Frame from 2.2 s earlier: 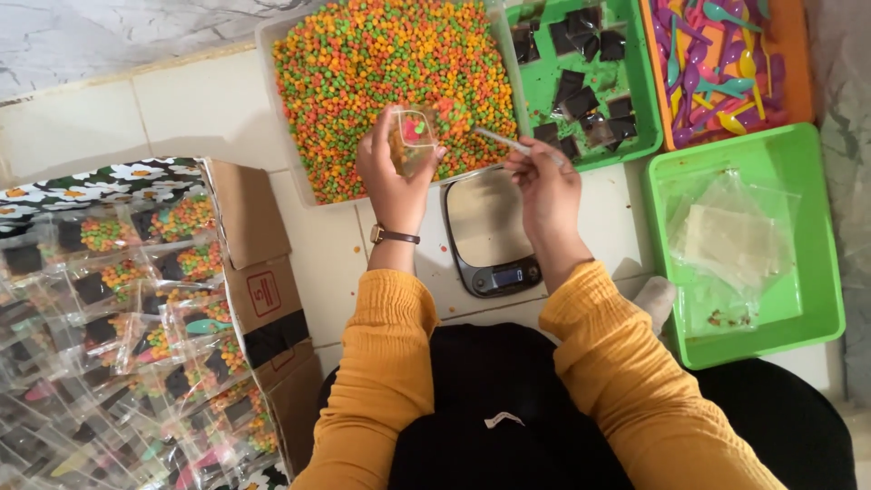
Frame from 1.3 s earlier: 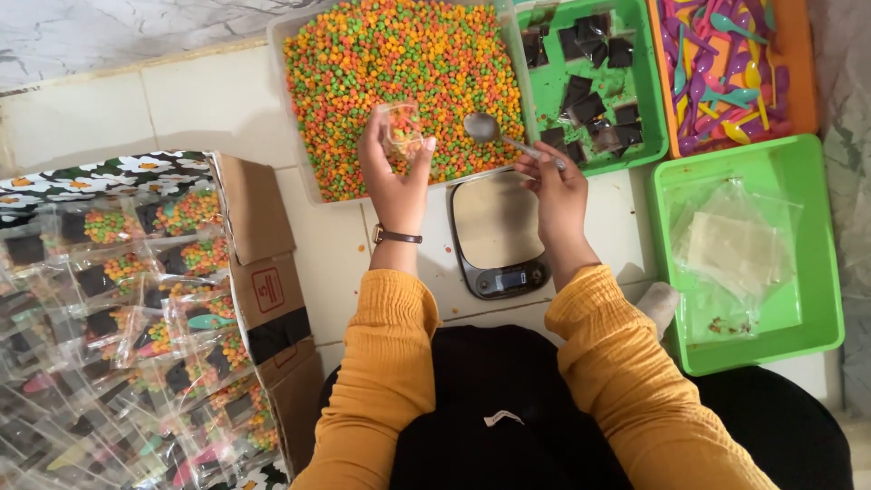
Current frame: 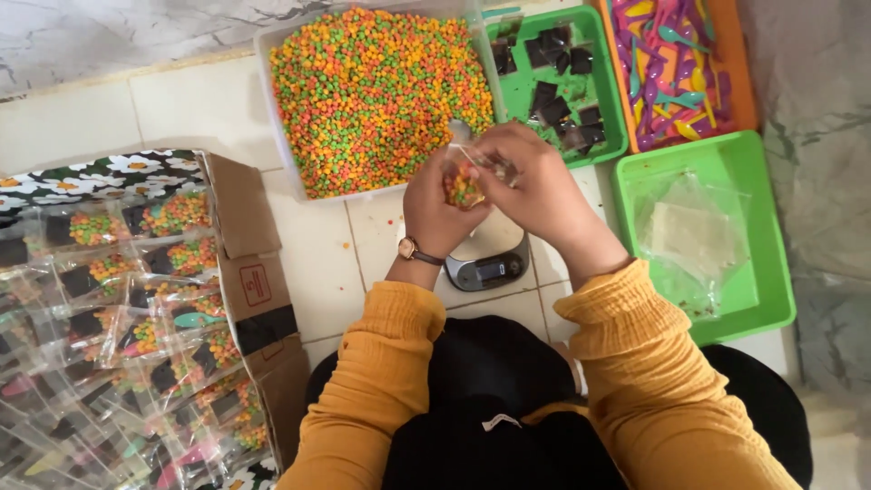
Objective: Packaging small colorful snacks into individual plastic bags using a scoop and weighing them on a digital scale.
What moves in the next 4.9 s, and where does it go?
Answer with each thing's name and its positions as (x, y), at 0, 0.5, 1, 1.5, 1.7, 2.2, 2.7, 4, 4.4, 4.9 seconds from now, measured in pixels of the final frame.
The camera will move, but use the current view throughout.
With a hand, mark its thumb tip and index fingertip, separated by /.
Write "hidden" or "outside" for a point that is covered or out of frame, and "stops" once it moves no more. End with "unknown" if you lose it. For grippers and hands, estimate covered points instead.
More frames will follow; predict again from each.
small clear plastic snack bag: (464, 182) (494, 266) (502, 340) (476, 224) (473, 214) (472, 210) (464, 212) (371, 143) (368, 134) (411, 138)
metal spoon: (465, 133) (465, 133) (465, 133) (465, 133) (465, 133) (465, 133) (465, 133) (487, 130) (484, 136) (504, 109)
left hand: (493, 201)/(454, 147) (533, 282)/(496, 228) (561, 387)/(476, 304) (334, 290)/(366, 251) (328, 285)/(372, 250) (322, 281)/(373, 245) (357, 268)/(391, 248) (420, 152)/(340, 112) (411, 142)/(332, 112) (444, 154)/(392, 108)
right hand: (475, 174)/(475, 157) (508, 289)/(507, 273) (547, 341)/(539, 334) (528, 224)/(530, 217) (526, 216)/(526, 209) (561, 207)/(559, 201) (515, 217)/(517, 208) (527, 136)/(517, 130) (531, 137)/(515, 132) (582, 97)/(558, 98)

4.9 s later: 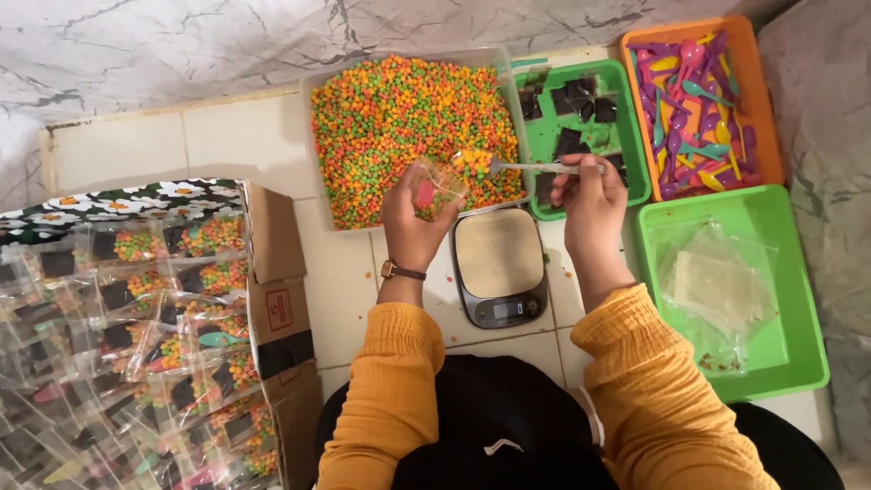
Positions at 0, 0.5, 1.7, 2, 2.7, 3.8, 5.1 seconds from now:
small clear plastic snack bag: (434, 189) (412, 186) (492, 242) (485, 248) (485, 246) (498, 290) (477, 270)
metal spoon: (520, 166) (513, 156) (484, 189) stops
small dark chocolate packet: (529, 105) (529, 105) (529, 105) (529, 105) (529, 105) (529, 105) (509, 98)
left hand: (464, 204)/(418, 162) (443, 192)/(387, 157) (461, 278)/(425, 209) (415, 334)/(401, 271) (381, 301)/(386, 268) (521, 321)/(494, 258) (509, 295)/(470, 231)
right hand: (592, 158)/(569, 159) (572, 170)/(554, 163) (536, 239)/(538, 231) (533, 248)/(538, 239) (561, 271)/(560, 262) (545, 314)/(542, 295) (507, 112)/(519, 107)

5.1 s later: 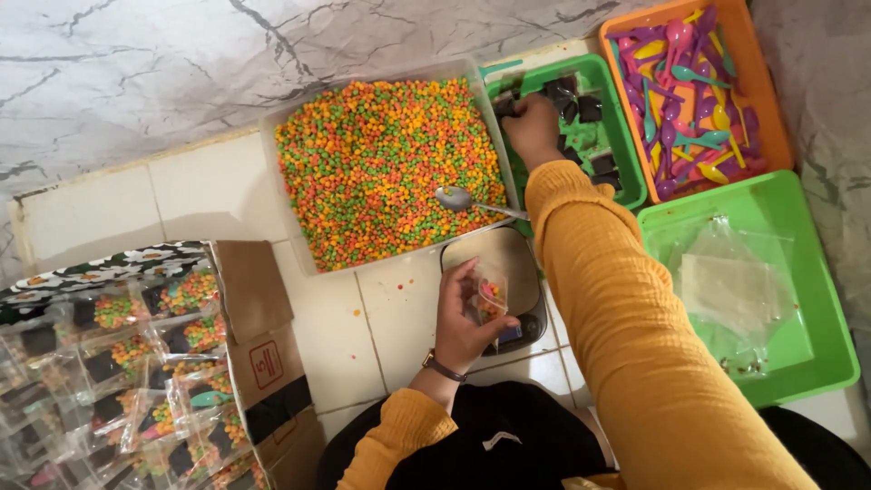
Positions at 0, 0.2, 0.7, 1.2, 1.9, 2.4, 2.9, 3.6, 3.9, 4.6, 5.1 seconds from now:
small clear plastic snack bag: (489, 297) (489, 297) (487, 292) (523, 375) outside (568, 480) outside outside outside outside (594, 462)
small dark chocolate packet: (506, 108) (506, 106) (547, 180) (592, 466) outside outside outside outside outside outside outside
left hand: (524, 327)/(478, 260) (526, 325)/(478, 257) (527, 325)/(477, 261) (574, 433)/(537, 371) outside outside outside outside outside outside outside
right hand: (506, 121)/(517, 114) (505, 118)/(513, 109) (553, 176)/(558, 165) (590, 401)/(582, 401) outside outside outside outside outside outside outside/(641, 478)

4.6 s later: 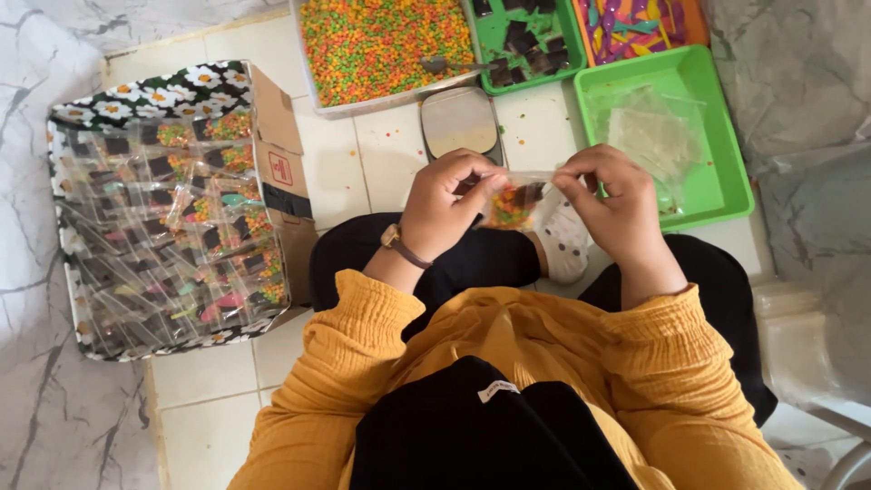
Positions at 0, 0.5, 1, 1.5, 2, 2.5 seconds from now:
small clear plastic snack bag: (514, 201) (497, 190) (158, 140) (220, 160) (209, 160) hidden
small dark chocolate packet: (529, 195) (490, 179) (128, 150) hidden hidden hidden
left hand: (502, 175)/(500, 175) (484, 195)/(474, 181) (138, 149)/(109, 139) (263, 162)/(252, 154) (243, 165)/(224, 145) (327, 169)/(332, 157)
right hand: (551, 180)/(557, 175) (482, 242)/(520, 140) (631, 183)/(661, 139) (613, 190)/(628, 150) (608, 188)/(620, 156) (652, 166)/(655, 154)

